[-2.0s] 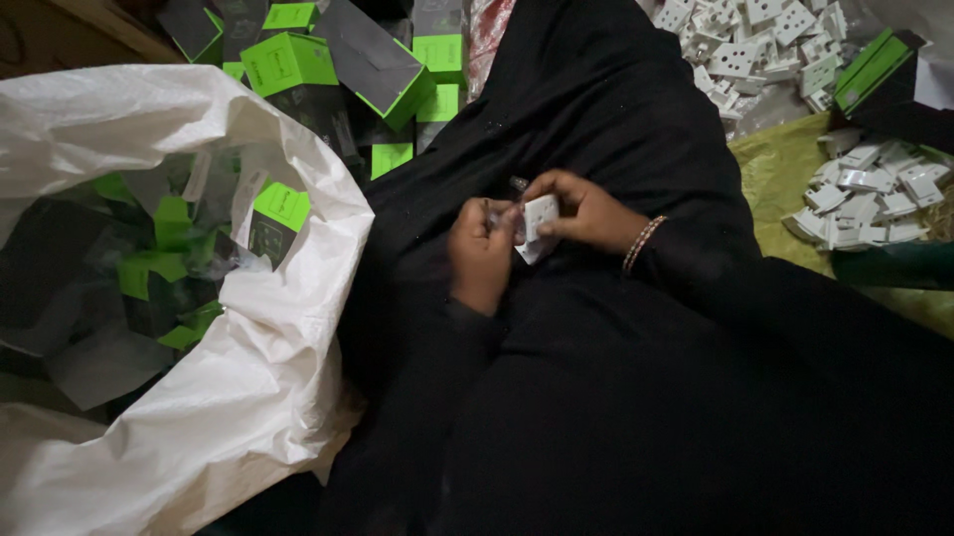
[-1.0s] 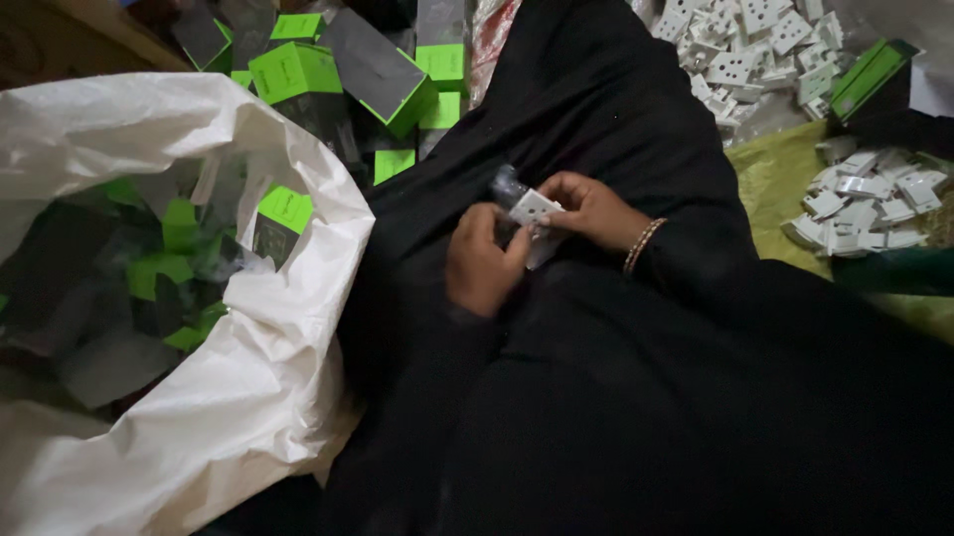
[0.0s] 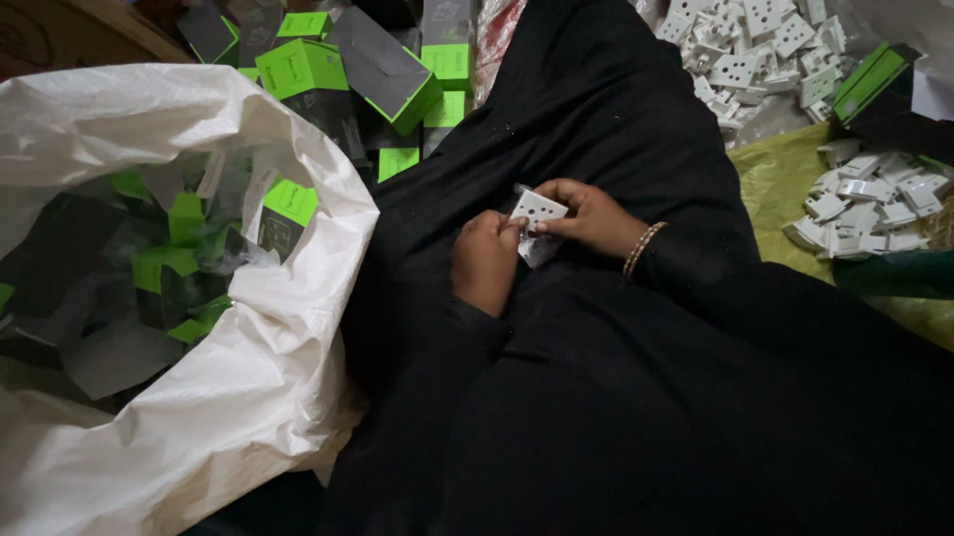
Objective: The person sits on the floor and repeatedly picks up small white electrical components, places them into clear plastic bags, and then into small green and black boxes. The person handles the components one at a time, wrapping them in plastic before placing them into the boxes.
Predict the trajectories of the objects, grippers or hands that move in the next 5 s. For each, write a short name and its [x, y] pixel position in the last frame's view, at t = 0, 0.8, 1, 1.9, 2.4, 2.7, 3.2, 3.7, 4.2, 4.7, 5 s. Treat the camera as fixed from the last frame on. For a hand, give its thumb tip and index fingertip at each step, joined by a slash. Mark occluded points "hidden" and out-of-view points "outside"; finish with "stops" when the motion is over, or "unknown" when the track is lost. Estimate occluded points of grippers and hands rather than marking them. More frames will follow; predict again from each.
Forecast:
clear plastic wrapper: hidden hidden hidden hidden [529, 239] [544, 215] [536, 248] [540, 226] [544, 236] [553, 234] [535, 232]
left hand: [519, 219]/[511, 228] [546, 241]/[535, 238] [561, 257]/[550, 244] [570, 142]/[553, 111] [475, 249]/[473, 242] [502, 232]/[500, 210] [512, 256]/[507, 249] [241, 289]/[138, 262] [488, 272]/[467, 239] [527, 239]/[531, 235] [552, 260]/[529, 227]
right hand: [541, 227]/[531, 203] [545, 220]/[536, 201] [546, 213]/[536, 195] [538, 229]/[536, 211] [553, 200]/[550, 186] [558, 213]/[543, 182] [544, 232]/[532, 221] [554, 217]/[546, 204] [572, 206]/[560, 198] [570, 219]/[560, 216] [569, 226]/[564, 217]

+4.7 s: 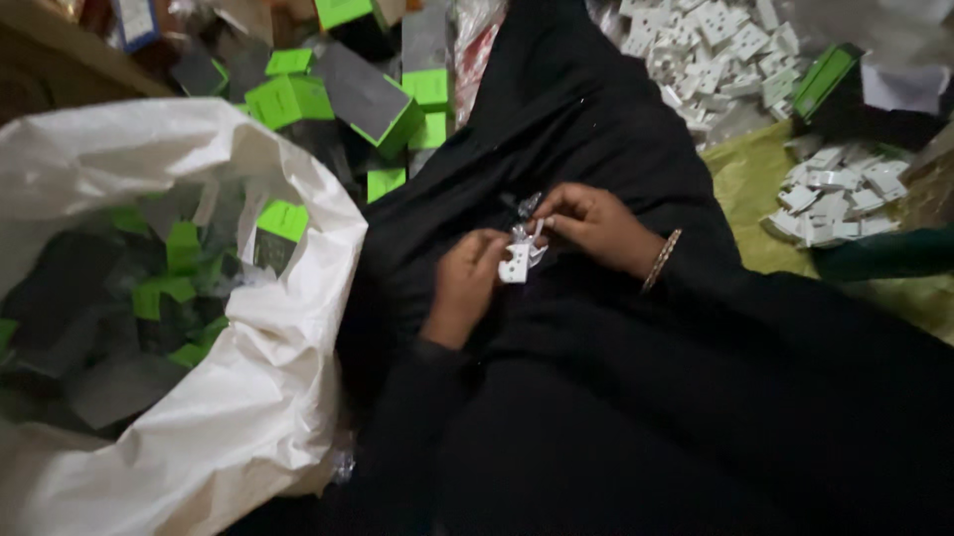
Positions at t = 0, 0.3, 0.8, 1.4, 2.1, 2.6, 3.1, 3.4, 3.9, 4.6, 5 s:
white socket plate: [514, 264] [521, 250] [507, 268] [509, 252] [526, 256] [486, 248] [470, 263] [478, 269] [491, 284] [472, 272] [474, 271]
white socket plate: hidden hidden hidden hidden hidden hidden [513, 251] [514, 250] [499, 249] [474, 233] [477, 232]
clear plastic wrapper: [531, 238] [513, 237] [293, 357] hidden hidden hidden hidden hidden hidden hidden hidden
crumpled clear plastic wrappers: [526, 204] [526, 204] [526, 204] [526, 204] [519, 209] [521, 223] [521, 208] [510, 236] [511, 235] [511, 233] [505, 245]
left hand: [506, 244]/[510, 241] [531, 262]/[508, 233] [288, 283]/[261, 274] [505, 272]/[488, 241] [519, 275]/[507, 256] [482, 264]/[465, 256] [475, 242]/[474, 239] [486, 250]/[483, 245] [499, 250]/[493, 227] [465, 232]/[465, 213] [467, 234]/[466, 212]
right hand: [545, 222]/[537, 221] [546, 229]/[540, 221] [538, 261]/[516, 244] [531, 245]/[519, 238] [546, 252]/[530, 229] [549, 245]/[539, 218] [530, 256]/[516, 226] [540, 251]/[524, 234] [520, 238]/[509, 231] [524, 202]/[512, 188] [514, 263]/[514, 230]

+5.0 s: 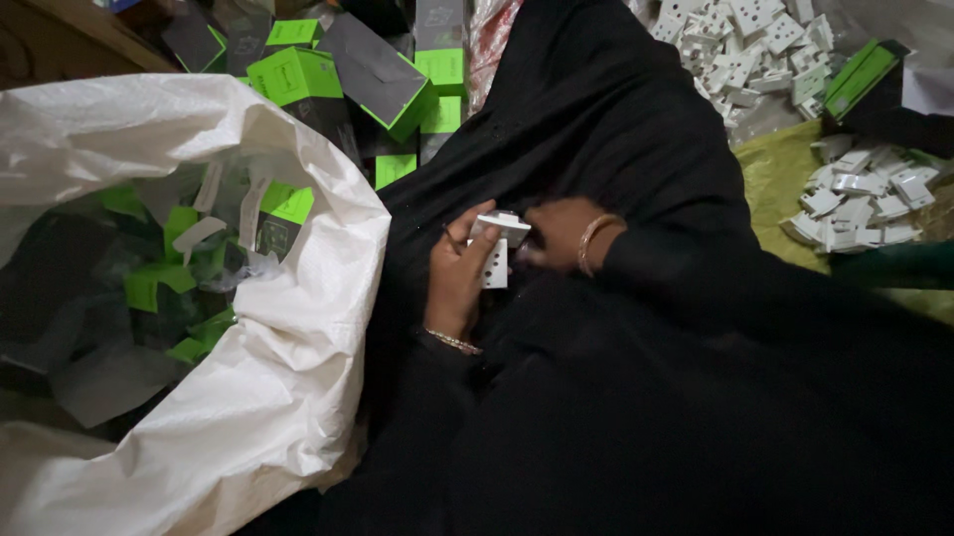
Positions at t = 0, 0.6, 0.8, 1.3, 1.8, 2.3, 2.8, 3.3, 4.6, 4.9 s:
white socket plate: [493, 265] [495, 265] [494, 265] [498, 267] [500, 267] [501, 265] [513, 269] [505, 270] [521, 249] hidden
white socket plate: [502, 226] [505, 225] [504, 226] [508, 228] [510, 229] [514, 228] [526, 236] [517, 240] [573, 204] [543, 223]
crumpled clear plastic wrappers: [532, 241] hidden hidden hidden hidden [618, 135] [725, 42] hidden hidden hidden
left hand: [493, 228]/[492, 204] [496, 227]/[494, 203] [497, 227]/[494, 204] [500, 228]/[497, 206] [501, 230]/[500, 206] [507, 229]/[505, 208] [520, 234]/[518, 215] [513, 240]/[512, 224] [506, 229]/[508, 222] [545, 261]/[521, 213]
right hand: [535, 258]/[537, 224] [531, 267]/[519, 243] [532, 259]/[509, 250] [544, 248]/[537, 237] [561, 251]/[552, 247] [618, 117]/[608, 117] [732, 31]/[725, 24] outside [577, 209]/[566, 187] [552, 231]/[531, 196]

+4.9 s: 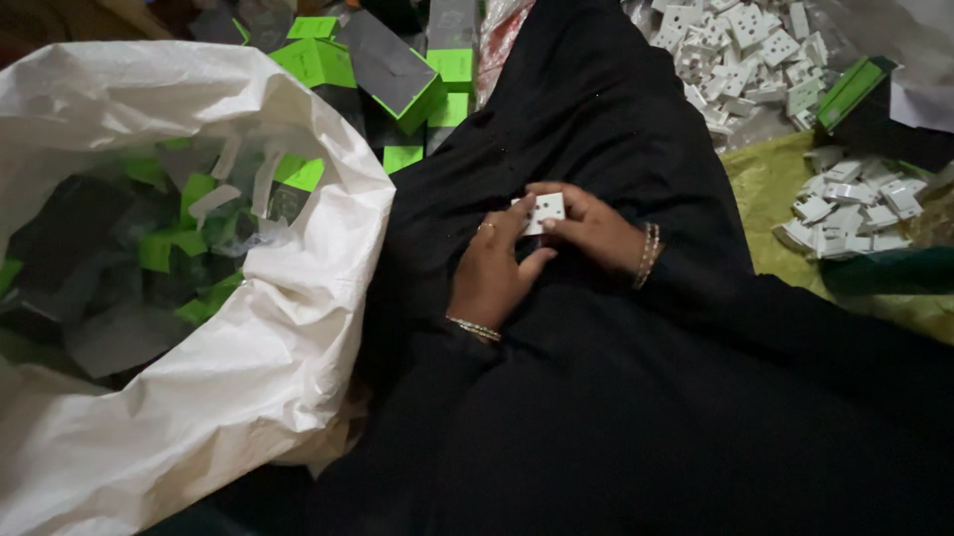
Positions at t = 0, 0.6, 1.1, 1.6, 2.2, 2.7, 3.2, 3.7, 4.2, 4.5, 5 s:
white socket plate: [541, 213] [554, 215] [566, 234] [562, 234] [551, 227] [562, 229] [563, 229] [548, 223] [540, 232] stops
thin metal tool: hidden [514, 227] [540, 226] [540, 234] [540, 231] [540, 228] [545, 222] hidden hidden hidden hidden
left hand: [541, 248]/[520, 202] [514, 234]/[519, 236] [566, 260]/[523, 240] [574, 259]/[536, 263] [560, 245]/[550, 274] [575, 256]/[526, 251] [584, 255]/[528, 247] [565, 241]/[535, 253] [558, 239]/[521, 242] [548, 236]/[524, 251] [538, 234]/[530, 244]
right hand: [549, 221]/[531, 188] [565, 183]/[549, 200] [554, 196]/[545, 210] [551, 199]/[549, 210] [564, 194]/[543, 207] [556, 187]/[545, 213] [553, 195]/[548, 215] [538, 205]/[530, 202] [535, 205]/[526, 240] [523, 208]/[519, 246] [535, 212]/[529, 250]

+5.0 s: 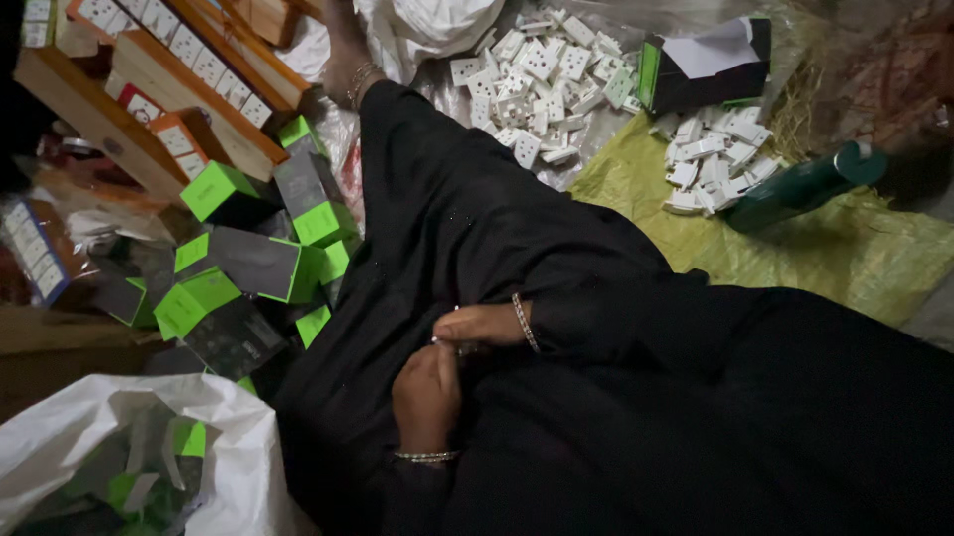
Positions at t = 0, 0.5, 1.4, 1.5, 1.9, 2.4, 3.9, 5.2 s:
white socket plate: [452, 339] [465, 317] [467, 332] [464, 338] [472, 273] [473, 275] [455, 308] [446, 330]
clear plastic wrapper: hidden [477, 335] [498, 358] [498, 365] [467, 325] [469, 328] [426, 348] [407, 316]
left hand: [446, 345]/[448, 352] [485, 357]/[466, 363] [471, 356]/[467, 346] [468, 361]/[460, 355] [415, 363]/[416, 358] [365, 201]/[298, 162] [416, 366]/[396, 358] [432, 345]/[423, 346]
right hand: [437, 323]/[455, 352] [444, 282]/[447, 321] [446, 300]/[460, 338] [445, 311]/[457, 341] [455, 294]/[449, 277] [458, 292]/[451, 283] [456, 309]/[444, 295] [457, 325]/[428, 312]

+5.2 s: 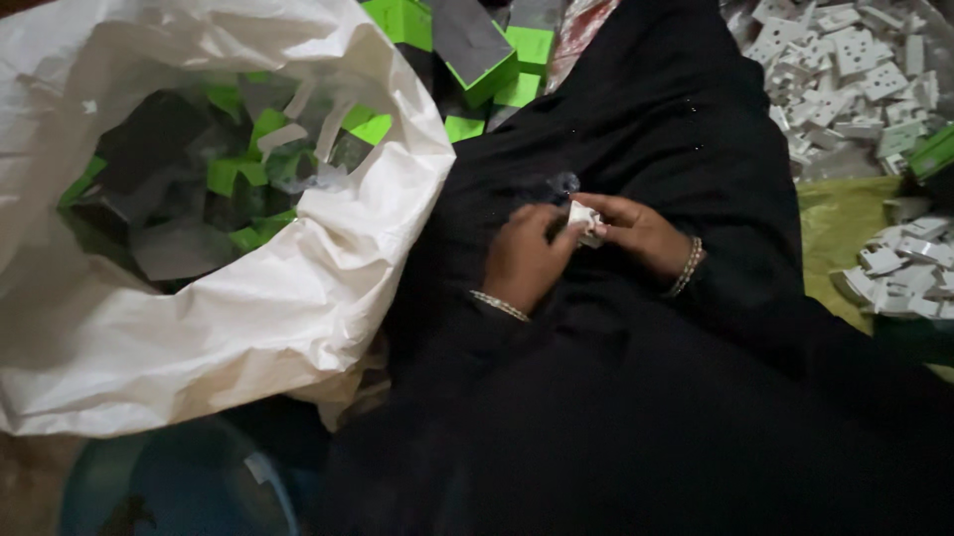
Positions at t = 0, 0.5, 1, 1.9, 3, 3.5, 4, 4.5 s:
white socket plate: hidden hidden [606, 226] [606, 226] [619, 214] [617, 228] [607, 206] [619, 219]
white socket plate: [586, 223] [585, 240] [563, 253] hidden hidden hidden hidden hidden
thin metal tool: hidden hidden hidden [570, 188] [570, 208] [588, 220] hidden hidden
clear plastic wrapper: [558, 188] [564, 176] [645, 108] [639, 242] hidden hidden [638, 224] [630, 253]
left hand: [572, 224]/[558, 221] [571, 240]/[568, 215] [550, 246]/[550, 236] [568, 211]/[554, 192] [569, 221]/[563, 219] [615, 267]/[562, 238] [606, 249]/[578, 251] [606, 252]/[588, 244]
right hand: [597, 227]/[574, 199] [591, 218]/[576, 194] [669, 146]/[663, 127] [662, 217]/[648, 196] [616, 198]/[604, 186] [612, 204]/[598, 212] [631, 194]/[615, 170] [640, 180]/[580, 215]

